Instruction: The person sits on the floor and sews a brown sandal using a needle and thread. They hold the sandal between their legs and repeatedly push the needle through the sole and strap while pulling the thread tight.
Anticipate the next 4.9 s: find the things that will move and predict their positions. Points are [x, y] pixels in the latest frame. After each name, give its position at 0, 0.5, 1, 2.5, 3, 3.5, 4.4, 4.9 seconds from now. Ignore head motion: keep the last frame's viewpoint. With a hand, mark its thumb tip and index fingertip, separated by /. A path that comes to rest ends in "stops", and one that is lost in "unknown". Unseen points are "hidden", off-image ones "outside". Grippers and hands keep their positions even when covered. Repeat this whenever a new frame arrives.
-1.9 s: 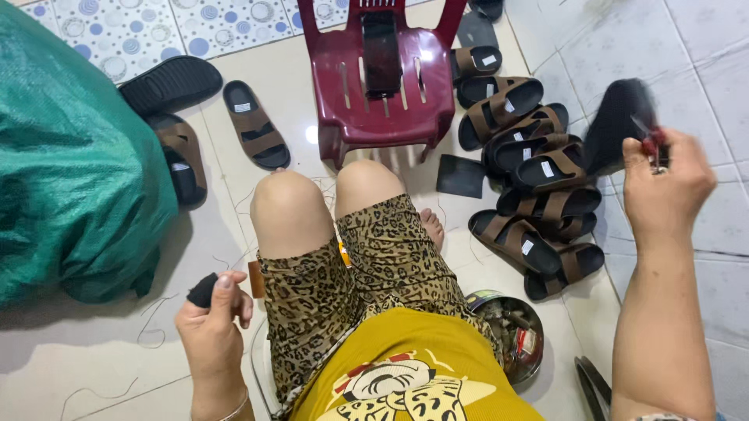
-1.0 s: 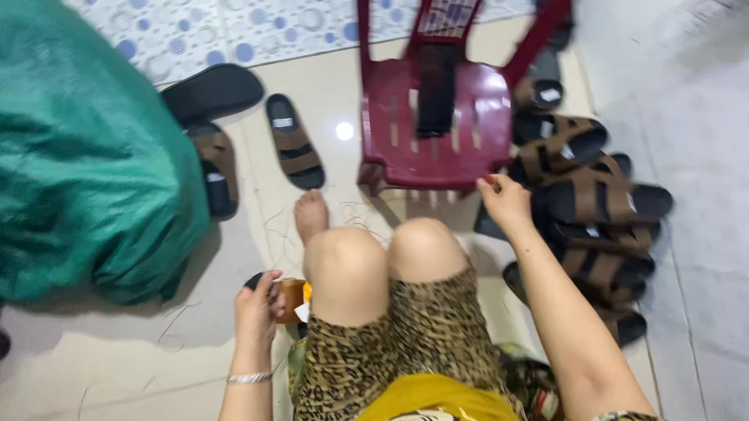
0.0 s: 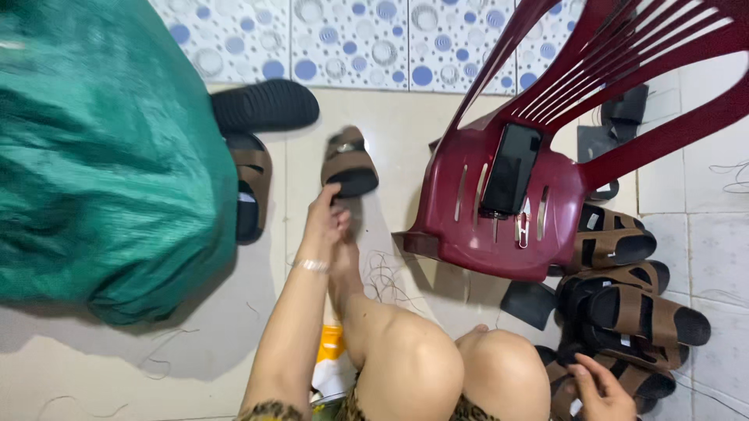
brown sandal with black sole: [349, 164] [467, 307] [420, 256] [441, 229] [441, 229] [436, 236] [430, 247] [430, 247]
wooden-handled sewing awl: hidden [535, 351] hidden [489, 295] [489, 295] [449, 292] [517, 319] [503, 320]
brown sewing thread: hidden hidden hidden hidden [414, 311] [415, 299] [415, 284] [415, 289]
left hand: [339, 185]/[333, 195] [432, 343]/[402, 358] [414, 325]/[406, 269] [438, 420]/[469, 409] [366, 330]/[370, 338] [430, 314]/[433, 288] [325, 271]/[323, 273] [320, 269]/[321, 271]
right hand: [578, 365]/[577, 356] [539, 366]/[531, 322] [491, 331]/[472, 301] [412, 345]/[392, 340] [470, 281]/[449, 291] [452, 299]/[452, 277] [484, 313]/[480, 314] [470, 313]/[466, 312]

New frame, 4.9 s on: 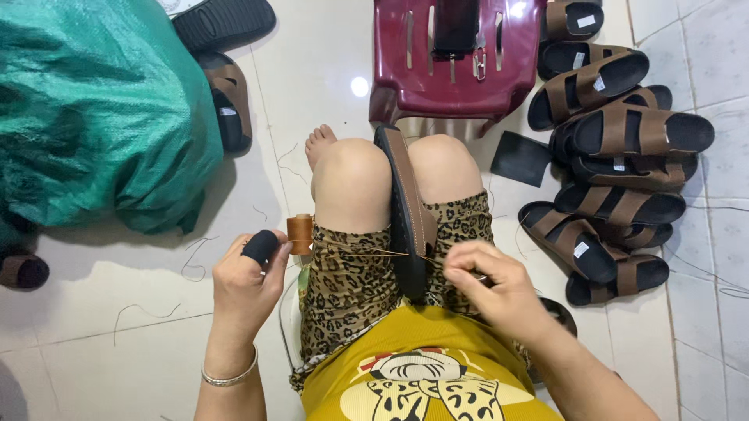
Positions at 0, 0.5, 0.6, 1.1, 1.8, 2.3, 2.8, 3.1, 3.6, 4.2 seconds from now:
brown sandal with black sole: [407, 213] [407, 213] [407, 213] [404, 203] [401, 194] [405, 200] stops
wooden-handled sewing awl: [480, 278] [713, 268] [611, 237] [448, 253] [421, 244] [471, 256] [539, 220] [494, 248] [501, 256] [445, 274]
brown sewing thread: [386, 254] [392, 252] [388, 252] [401, 256] [425, 260] [442, 263] [387, 246] [390, 239] [416, 255] [392, 237]
left hand: [285, 242]/[286, 244] [300, 247]/[291, 222] [332, 249]/[323, 222] [411, 275]/[396, 208] [409, 253]/[397, 219] [401, 260]/[405, 240] [260, 225]/[254, 232] [362, 253]/[363, 242] [441, 310]/[422, 319] [378, 340]/[395, 335]
right hand: [445, 274]/[441, 273] [720, 210]/[717, 204] [605, 229]/[603, 200] [468, 267]/[430, 244] [423, 240]/[415, 224] [503, 271]/[462, 242] [502, 219]/[503, 192] [456, 253]/[453, 257] [460, 264]/[457, 270] [409, 277]/[399, 263]

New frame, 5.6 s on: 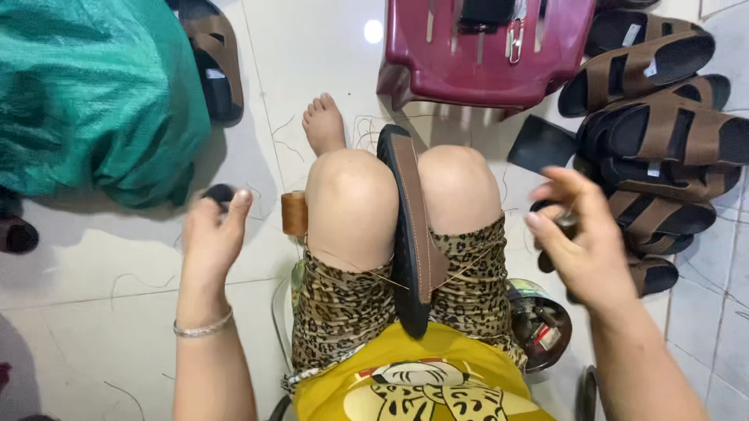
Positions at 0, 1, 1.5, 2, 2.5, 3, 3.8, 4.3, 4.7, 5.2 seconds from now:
brown sandal with black sole: [411, 230] [412, 209] [415, 223] [411, 226] [411, 226] [411, 226] [411, 226] [411, 226] [409, 223] [407, 214]
wooden-handled sewing awl: [566, 222] [478, 281] [448, 278] [543, 280] [533, 273] [523, 267] [572, 231] [605, 206] [478, 271] [478, 277]
brown sewing thread: [398, 283] [459, 271] [406, 304] [402, 274] [407, 280] [437, 277] [406, 254] [441, 275] [447, 266] [455, 254]
left hand: [247, 191]/[245, 205] [430, 302]/[408, 240] [370, 341]/[378, 347] [369, 275]/[367, 254] [388, 303]/[351, 320] [349, 331]/[370, 333] [185, 159]/[213, 139] [205, 196]/[198, 194] [415, 312]/[397, 235] [425, 300]/[404, 236]
right hand: [532, 218]/[548, 174] [490, 307]/[443, 275] [446, 290]/[442, 262] [526, 305]/[502, 263] [461, 260]/[455, 255] [483, 264]/[483, 257] [468, 317]/[438, 318] [588, 210]/[604, 159] [475, 295]/[437, 267] [492, 306]/[439, 269]

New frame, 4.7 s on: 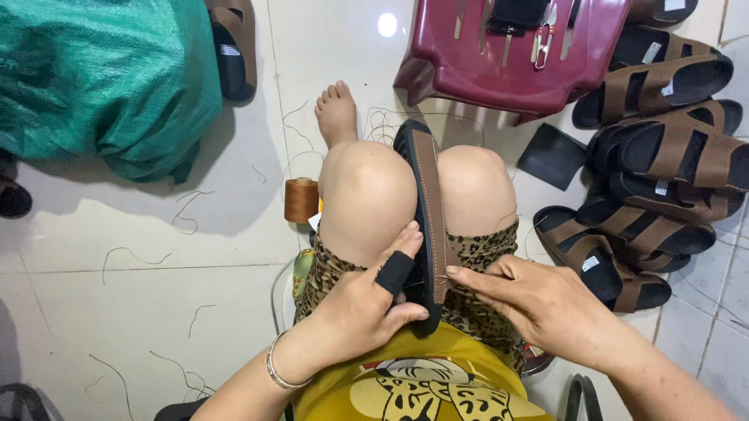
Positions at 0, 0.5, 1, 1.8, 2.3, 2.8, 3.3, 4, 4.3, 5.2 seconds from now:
brown sandal with black sole: [426, 225] [422, 215] [428, 226] [422, 233] [422, 233] [422, 233] [422, 233] [424, 262] [423, 276] [421, 256]
wooden-handled sewing awl: [491, 276] [489, 282] [460, 275] [466, 334] [487, 327] [513, 318] [607, 221] hidden hidden [466, 336]
brown sewing thread: [458, 269] [466, 258] [418, 294] [415, 274] [496, 264] [439, 258] [447, 270] [457, 280] [462, 284] [429, 309]
left hand: [427, 313]/[414, 235] [435, 302]/[420, 237] [394, 323]/[405, 303] [397, 294]/[396, 269] [380, 361]/[336, 361] [219, 151]/[248, 133] [224, 186]/[209, 192] [431, 353]/[401, 299] [411, 370]/[402, 283] [420, 356]/[407, 271]
right hand: [486, 300]/[450, 270] [501, 312]/[450, 272] [457, 288]/[451, 255] [472, 338]/[470, 333] outside [483, 315]/[466, 315] [575, 214]/[590, 175] [433, 345]/[434, 298] [495, 342]/[481, 293] [459, 354]/[438, 320]

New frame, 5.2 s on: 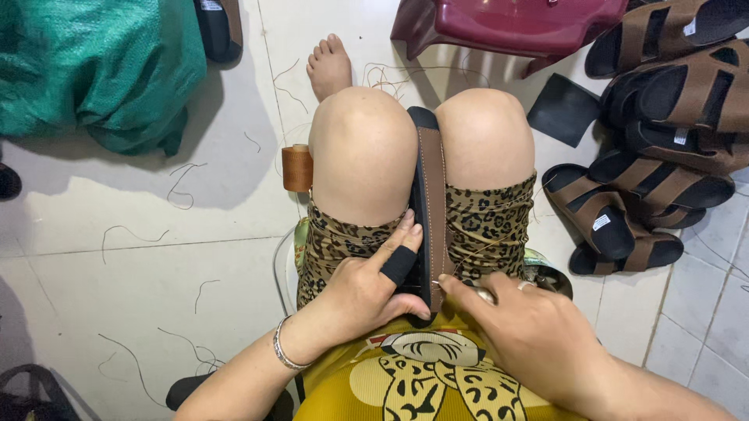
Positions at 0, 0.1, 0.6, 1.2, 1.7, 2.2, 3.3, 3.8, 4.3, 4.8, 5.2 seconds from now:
wooden-handled sewing awl: [480, 294] [436, 279] [455, 285] [518, 316] [529, 316] hidden [598, 246] [543, 265] [490, 284] [495, 282] [447, 271]
brown sewing thread: [439, 267] [434, 271] [413, 287] [446, 297] [446, 283] [415, 280] [422, 275] [399, 266] [396, 268] [417, 279] [423, 279]
left hand: [431, 316]/[415, 228] [432, 313]/[413, 226] [395, 283]/[401, 278] [311, 228]/[305, 219] [69, 213]/[96, 182] [254, 254]/[253, 229] [302, 233]/[333, 200] [196, 104]/[222, 105] [353, 249]/[331, 212] [428, 303]/[421, 235] [415, 292]/[401, 239]
right hand: [472, 313]/[449, 279] [442, 294]/[441, 274] [445, 296]/[445, 258] [492, 341]/[491, 348] [487, 335]/[482, 340] [542, 210]/[540, 205] [561, 233]/[562, 206] [478, 268]/[484, 302] [495, 300]/[464, 267] [491, 307]/[452, 273] [440, 281]/[435, 254]

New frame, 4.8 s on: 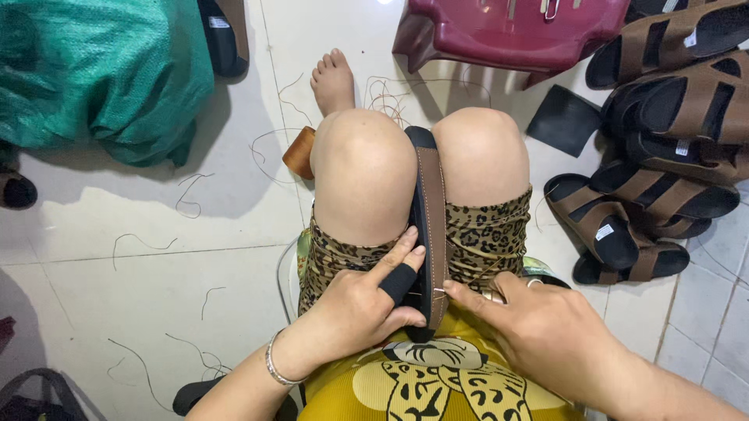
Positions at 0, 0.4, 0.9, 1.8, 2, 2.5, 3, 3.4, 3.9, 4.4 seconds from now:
wooden-handled sewing awl: [491, 296] [444, 286] [475, 294] [513, 308] [523, 312] [533, 316] [524, 343] [516, 365] hidden hidden
brown sewing thread: [414, 294] [420, 294] [428, 294] [409, 284] [414, 286] [443, 291] [449, 279] [443, 300] [451, 285] [409, 278]
left hand: [426, 317]/[418, 250] [413, 307]/[398, 254] [405, 301]/[410, 279] [340, 278]/[331, 246] [385, 298]/[384, 268] [404, 302]/[402, 277] [395, 303]/[394, 276] [382, 289]/[380, 271] [340, 262]/[336, 248] [188, 184]/[231, 178]
right hand: [488, 321]/[450, 287] [438, 295]/[432, 269] [485, 310]/[460, 272] [530, 373]/[526, 375] [480, 325]/[478, 324] [486, 329]/[486, 290] [495, 273]/[498, 270] [486, 367]/[488, 375] [530, 253]/[525, 255] [474, 326]/[464, 304]

